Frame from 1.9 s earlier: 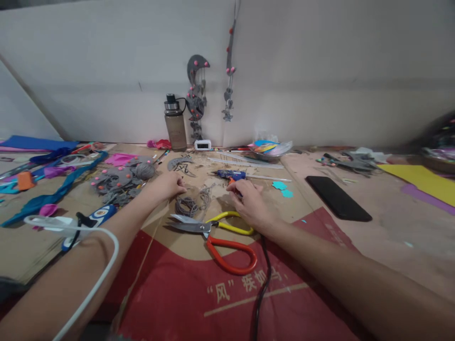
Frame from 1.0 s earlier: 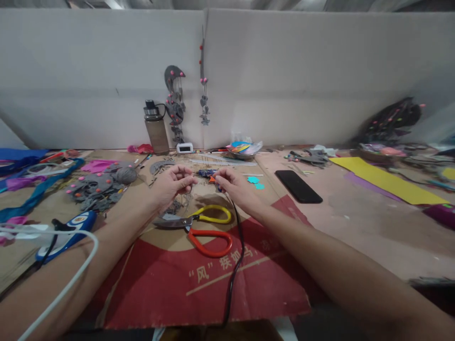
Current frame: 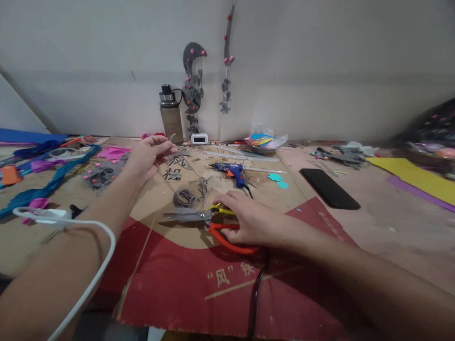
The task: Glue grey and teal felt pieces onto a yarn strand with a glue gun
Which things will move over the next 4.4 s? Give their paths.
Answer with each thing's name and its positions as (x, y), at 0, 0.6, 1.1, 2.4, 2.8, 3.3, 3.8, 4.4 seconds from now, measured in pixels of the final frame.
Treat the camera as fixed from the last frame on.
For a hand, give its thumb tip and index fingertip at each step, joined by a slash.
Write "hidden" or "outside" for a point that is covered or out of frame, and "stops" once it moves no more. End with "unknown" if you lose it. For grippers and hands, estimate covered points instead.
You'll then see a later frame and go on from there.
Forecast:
scissors with red and yellow handles: (208, 218) (197, 236) stops
teal felt flower piece: (283, 185) (282, 183) (281, 182) (200, 158) (162, 142) (172, 163) (171, 165) hidden
left hand: (173, 144)/(168, 142) (219, 177)/(216, 174) (210, 172)/(211, 169) (199, 156)/(195, 158) (164, 139)/(161, 140) (180, 149)/(179, 155) (185, 168)/(181, 168) (175, 180)/(172, 179)
right hand: (225, 232)/(211, 209) (256, 176)/(254, 179) (284, 183)/(285, 184) (199, 173)/(198, 168) (207, 166)/(203, 171) (206, 176)/(202, 183) (205, 183)/(202, 192) (204, 187)/(204, 195)

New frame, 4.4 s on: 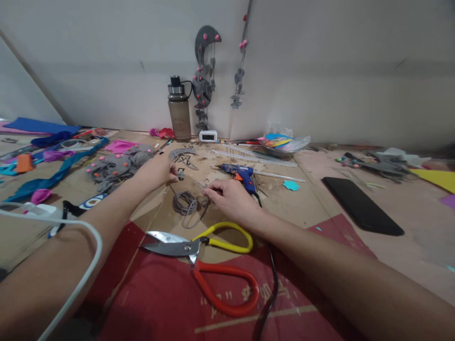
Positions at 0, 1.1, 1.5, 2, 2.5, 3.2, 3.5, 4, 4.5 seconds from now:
teal felt flower piece: hidden hidden hidden hidden hidden (182, 177) (194, 179) (191, 180) (187, 182)
left hand: (177, 179)/(174, 178) (178, 169)/(175, 170) (206, 179)/(204, 182) (201, 187)/(197, 190) (206, 171)/(205, 178) (200, 168)/(196, 175) (208, 166)/(206, 176) (210, 172)/(203, 183) (205, 167)/(200, 183)
right hand: (207, 191)/(206, 199) (208, 191)/(207, 199) (212, 185)/(210, 193) (213, 179)/(210, 183) (218, 168)/(218, 175) (224, 163)/(224, 170) (220, 166)/(220, 173) (222, 166)/(222, 176) (229, 159)/(227, 167)

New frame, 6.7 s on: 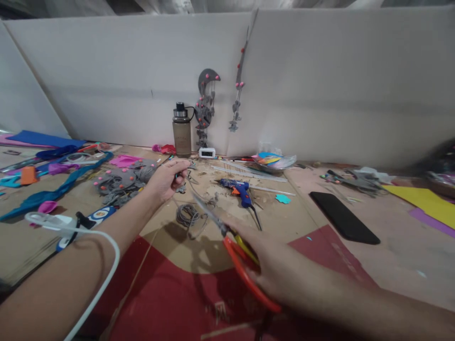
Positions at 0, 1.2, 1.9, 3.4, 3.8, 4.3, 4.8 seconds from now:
scissors with red and yellow handles: (225, 230) (222, 196) (222, 197) (212, 258) stops
teal felt flower piece: hidden hidden hidden hidden hidden (196, 179) (206, 183)
left hand: (190, 163)/(188, 166) (196, 175)/(197, 171) (200, 172)/(194, 174) (210, 175)/(209, 176) (205, 174)/(201, 177) (200, 182)/(199, 174) (210, 183)/(204, 177)
right hand: (242, 261)/(219, 224) (226, 212)/(222, 191) (228, 212)/(223, 192) (200, 184)/(208, 167) (210, 181)/(210, 186) (210, 184)/(209, 187) (214, 182)/(213, 187)

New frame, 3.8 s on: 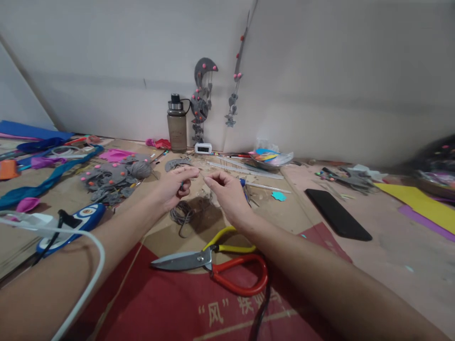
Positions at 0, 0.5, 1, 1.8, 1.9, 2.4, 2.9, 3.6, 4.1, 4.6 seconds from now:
blue hot glue gun: (242, 184) (242, 184) (242, 184) (242, 184) (242, 184) (242, 184) (232, 182) (235, 163) (222, 170) (222, 176)
teal felt flower piece: hidden (190, 175) (201, 180) (203, 178) (204, 177) (194, 171) (185, 165) (190, 172) (186, 172) (190, 175)
left hand: (200, 170)/(196, 173) (194, 178)/(194, 170) (205, 180)/(200, 173) (209, 184)/(206, 180) (209, 183)/(207, 182) (192, 173)/(191, 170) (187, 164)/(183, 163) (192, 170)/(188, 173) (188, 171)/(185, 173) (191, 174)/(187, 177)
right hand: (205, 178)/(205, 182) (206, 180)/(204, 183) (209, 178)/(208, 183) (211, 177)/(209, 182) (211, 177)/(209, 182) (203, 186)/(199, 189) (230, 177)/(233, 180) (237, 179)/(239, 169) (217, 183)/(218, 174) (218, 190)/(216, 185)

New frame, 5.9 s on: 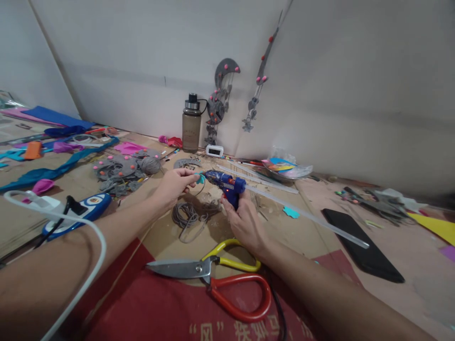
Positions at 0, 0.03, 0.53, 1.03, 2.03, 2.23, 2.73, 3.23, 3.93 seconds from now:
left hand: (203, 176)/(198, 178) (202, 176)/(198, 178) (202, 176)/(197, 177) (204, 176)/(198, 179) (205, 174)/(205, 174) (206, 173)/(205, 173) (212, 178)/(208, 179) stops

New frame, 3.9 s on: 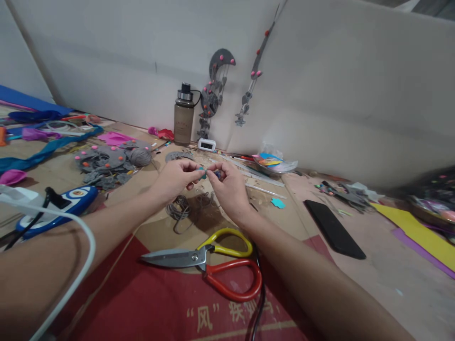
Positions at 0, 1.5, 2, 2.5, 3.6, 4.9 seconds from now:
teal felt flower piece: (203, 172) (206, 173) (206, 174) (204, 173) (203, 178) (186, 158)
left hand: (208, 172)/(203, 174) (208, 172)/(204, 178) (209, 172)/(205, 179) (206, 172)/(204, 178) (205, 177)/(208, 175) (187, 154)/(183, 154)
right hand: (210, 170)/(209, 170) (212, 169)/(213, 176) (212, 168)/(214, 178) (210, 169)/(210, 176) (207, 173)/(207, 177) (208, 171)/(204, 178)

